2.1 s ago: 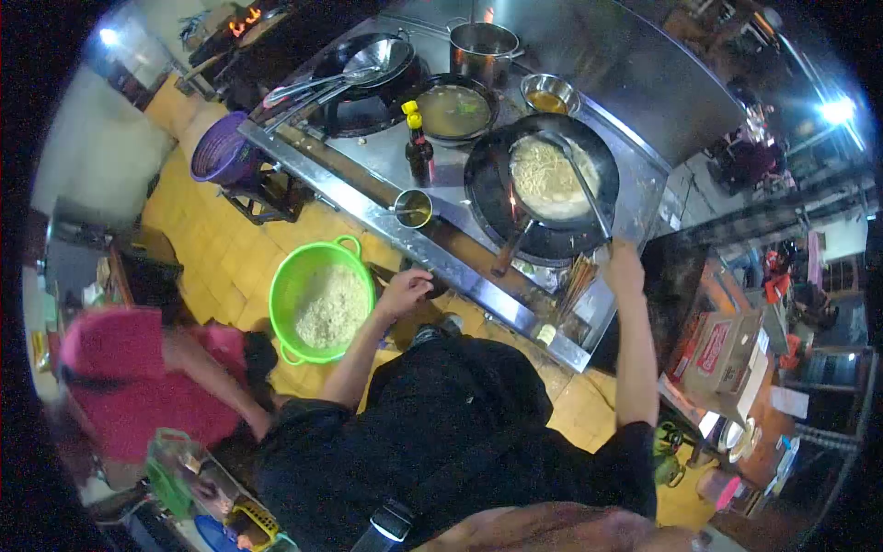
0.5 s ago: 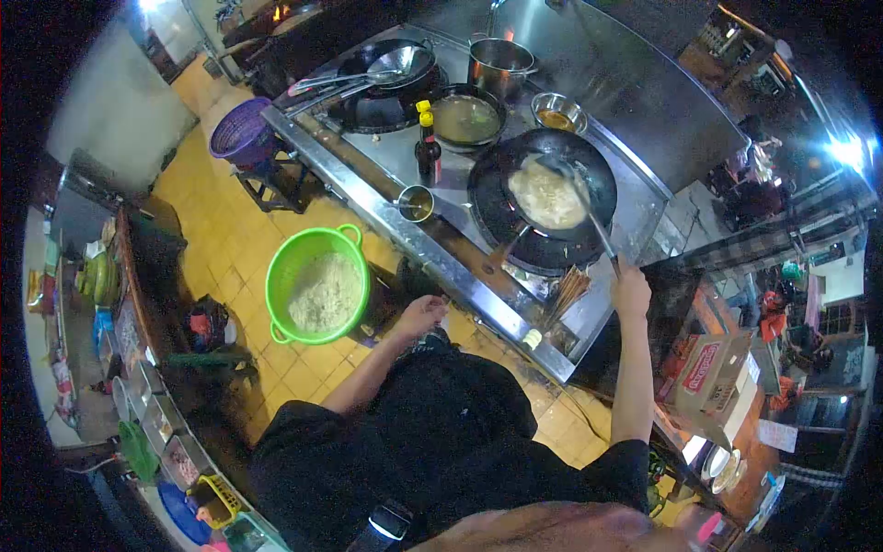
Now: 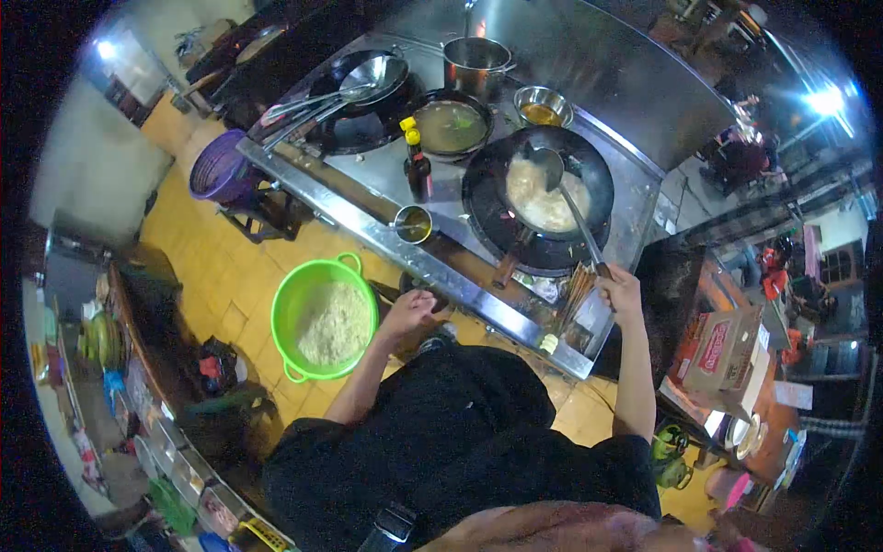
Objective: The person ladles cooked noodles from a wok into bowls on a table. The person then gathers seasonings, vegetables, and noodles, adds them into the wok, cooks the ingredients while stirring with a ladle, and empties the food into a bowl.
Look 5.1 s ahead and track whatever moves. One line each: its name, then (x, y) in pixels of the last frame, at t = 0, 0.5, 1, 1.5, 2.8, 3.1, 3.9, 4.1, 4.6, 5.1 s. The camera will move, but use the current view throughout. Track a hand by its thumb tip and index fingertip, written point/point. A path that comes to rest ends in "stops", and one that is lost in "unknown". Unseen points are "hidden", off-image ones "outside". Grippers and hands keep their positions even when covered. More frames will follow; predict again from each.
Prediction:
long metal ladle: (575, 214) (560, 247) (583, 217) (542, 233) (537, 234) (562, 222) (579, 231) (542, 243) (563, 238) (550, 231)
dark sauce bottle with yellow cap: (417, 167) (417, 167) (416, 163) (417, 162) (371, 162) (357, 172) (365, 178) (372, 178) (440, 135) (513, 67)
left hand: (431, 301)/(431, 297) (376, 228)/(378, 223) (428, 171)/(408, 155) (429, 155)/(422, 155) (385, 151)/(382, 151) (367, 163)/(367, 160) (374, 172)/(373, 167) (384, 168)/(382, 166) (482, 147)/(481, 144) (534, 107)/(532, 102)
right hand: (602, 282)/(599, 269) (565, 300)/(566, 294) (579, 293)/(589, 284) (547, 286)/(545, 285) (545, 287)/(543, 288) (557, 294)/(562, 283) (559, 308)/(571, 293) (539, 294)/(542, 290) (540, 318)/(557, 306) (537, 303)/(551, 291)

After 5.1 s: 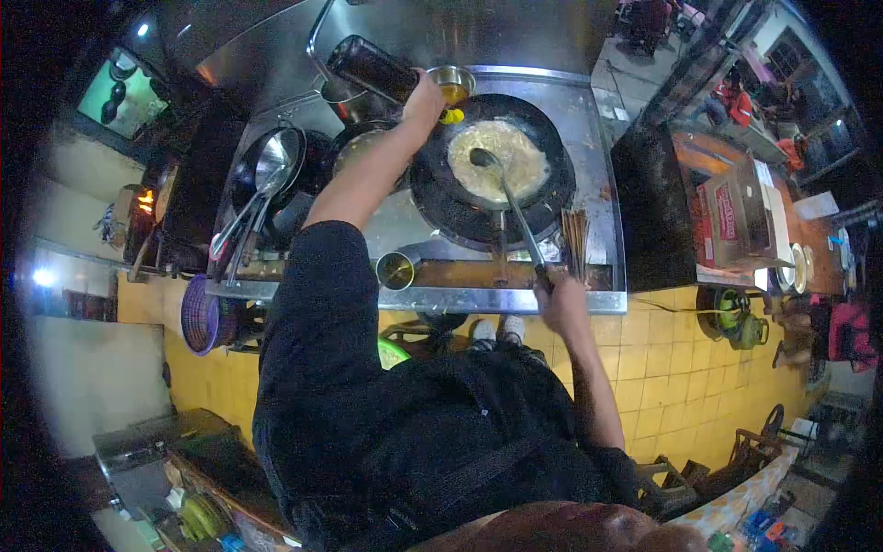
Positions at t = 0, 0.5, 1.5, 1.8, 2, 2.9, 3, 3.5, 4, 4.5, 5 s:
black wok with wooden handle: (498, 153) (498, 153) (498, 153) (495, 155) (497, 156) (531, 228) (545, 252) (623, 353) (668, 415) (695, 422) (739, 384)
long metal ladle: (516, 211) (531, 196) (544, 204) (536, 225) (547, 224) (617, 347) (623, 365) (624, 442) (655, 494) (679, 469) (745, 444)
dark sauce bottle with yellow cap: (386, 77) (365, 150) (336, 238) stops
left hand: (431, 102)/(425, 97) (377, 148)/(365, 145) (451, 257)/(440, 263) (511, 246)/(510, 251) (514, 255)/(508, 259) (488, 381)/(482, 376) (491, 406)/(486, 400) (529, 437)/(526, 429) (592, 428)/(590, 423) (650, 440)/(649, 437) (703, 424)/(704, 419)
right hand: (543, 285)/(550, 266) (554, 264)/(559, 246) (560, 269)/(563, 253) (548, 285)/(548, 276) (567, 298)/(572, 280) (603, 433)/(620, 417) (603, 444)/(620, 430) (595, 513)/(614, 497) (597, 520)/(617, 522) (648, 501)/(649, 494) (725, 485)/(726, 476)

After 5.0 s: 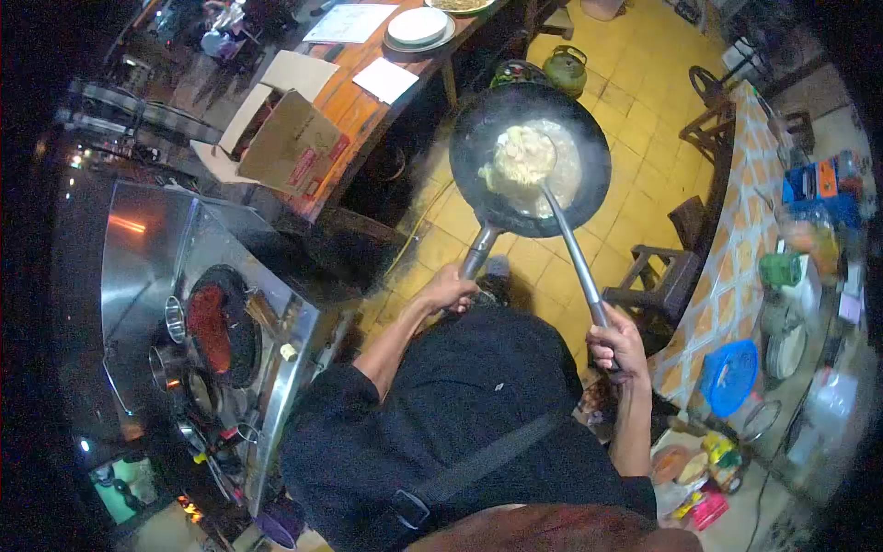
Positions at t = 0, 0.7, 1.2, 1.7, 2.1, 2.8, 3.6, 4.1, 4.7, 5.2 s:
black wok with wooden handle: (530, 160) (567, 75) (557, 77) (524, 53) (527, 35) (501, 11) (494, 22) (502, 28) (512, 20) (513, 25)
long metal ladle: (568, 241) (647, 111) (640, 69) (587, 19) outside outside outside outside outside outside
left hand: (477, 294)/(473, 287) (598, 207)/(588, 206) (620, 190)/(611, 192) (613, 145)/(610, 149) (624, 100)/(623, 105) (603, 66)/(601, 73) (602, 75)/(602, 82) (605, 77)/(603, 85) (612, 72)/(616, 78) (612, 68)/(615, 74)
right hand: (594, 330)/(594, 308) (708, 163)/(688, 149) (703, 96)/(681, 89) (658, 25)/(634, 25) outside outside outside outside outside outside

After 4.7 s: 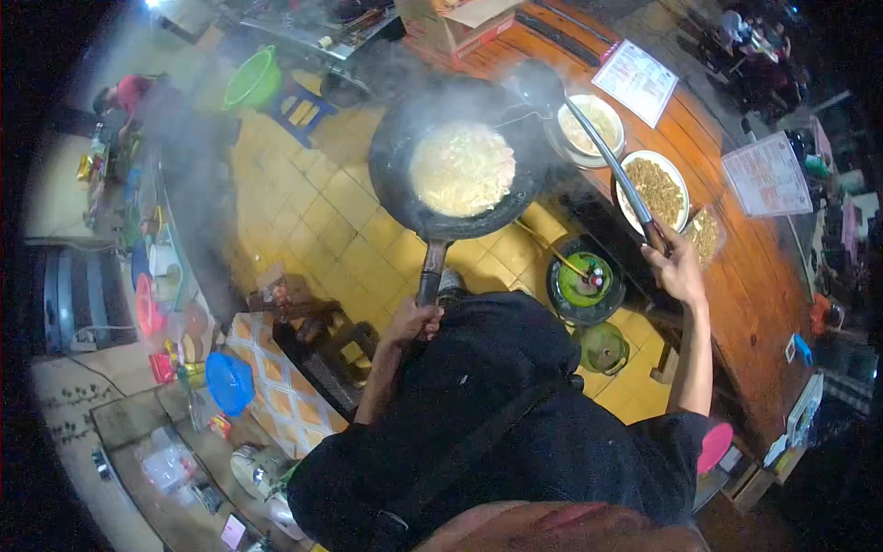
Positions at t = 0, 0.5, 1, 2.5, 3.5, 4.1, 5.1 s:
black wok with wooden handle: (459, 159) (457, 157) (462, 163) (447, 169) (469, 144) (485, 136) (488, 137)
long metal ladle: (606, 155) (569, 169) (574, 178) (537, 240) (624, 196) (648, 193) (653, 187)
left hand: (441, 309)/(432, 310) (448, 312)/(440, 313) (452, 312)/(442, 313) (440, 310)/(431, 311) (458, 291)/(449, 289) (473, 283)/(466, 283) (472, 281)/(463, 282)
right hand: (650, 253)/(654, 219) (619, 272)/(624, 234) (623, 290)/(624, 253) (600, 328)/(591, 298) (671, 300)/(661, 263) (673, 282)/(671, 251) (662, 285)/(670, 252)

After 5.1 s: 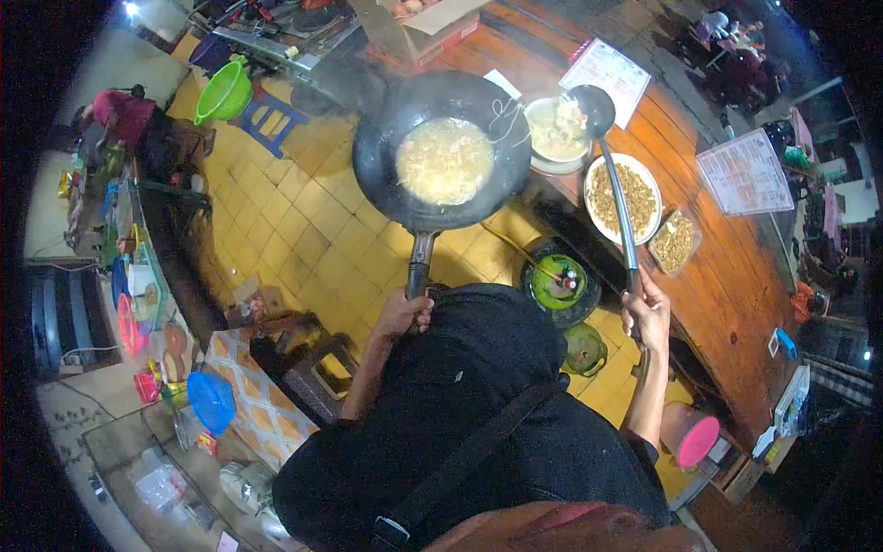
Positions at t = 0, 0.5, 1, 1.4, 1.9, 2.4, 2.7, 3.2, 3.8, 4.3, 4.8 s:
black wok with wooden handle: (443, 152) (435, 160) (418, 161) (408, 165) (399, 174) (394, 178) (389, 179) (390, 179) (396, 175) (400, 172) (409, 167)
long metal ladle: (618, 196) (618, 199) (551, 201) (515, 187) (476, 245) (463, 257) (461, 255) (451, 259) (479, 231) (556, 194) (612, 198)
left hand: (431, 300)/(423, 302) (423, 308)/(415, 306) (409, 305)/(403, 303) (402, 310)/(394, 309) (394, 313)/(387, 317) (388, 313)/(380, 315) (387, 315)/(378, 315) (388, 314)/(380, 317) (389, 314)/(382, 312) (391, 311)/(384, 308) (395, 307)/(388, 305)
right hand: (628, 298)/(636, 263) (628, 302)/(635, 270) (585, 330)/(592, 288) (557, 296)/(563, 260) (529, 350)/(531, 314) (529, 360)/(524, 319) (529, 359)/(526, 321) (513, 353)/(509, 317) (534, 343)/(531, 305) (602, 335)/(598, 295) (631, 316)/(634, 286)

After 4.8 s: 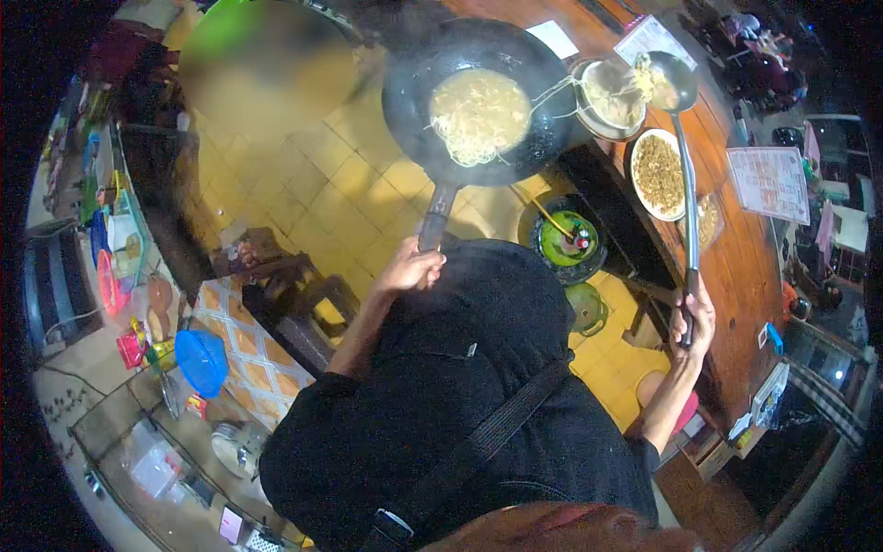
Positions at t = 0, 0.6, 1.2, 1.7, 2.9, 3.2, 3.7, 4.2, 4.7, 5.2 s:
black wok with wooden handle: (477, 103) (483, 104) (472, 104) (470, 105) (473, 99) (468, 96) (387, 74) (288, 54) outside outside
long metal ladle: (687, 182) (676, 189) (596, 179) (584, 146) (564, 190) (547, 176) (498, 123) (358, 43) outside outside
left hand: (444, 259)/(436, 255) (447, 260)/(439, 256) (441, 261)/(436, 255) (442, 261)/(437, 257) (460, 258)/(451, 258) (470, 257)/(461, 252) (411, 222)/(402, 223) (296, 168)/(293, 172) (238, 73)/(237, 76) outside/(233, 1)
right hand: (691, 296)/(691, 267) (673, 279)/(678, 253) (619, 307)/(623, 266) (626, 264)/(632, 225) (605, 314)/(614, 276) (609, 286)/(610, 249) (563, 242)/(566, 203) (409, 109)/(408, 80) (304, 15)/(316, 6) outside

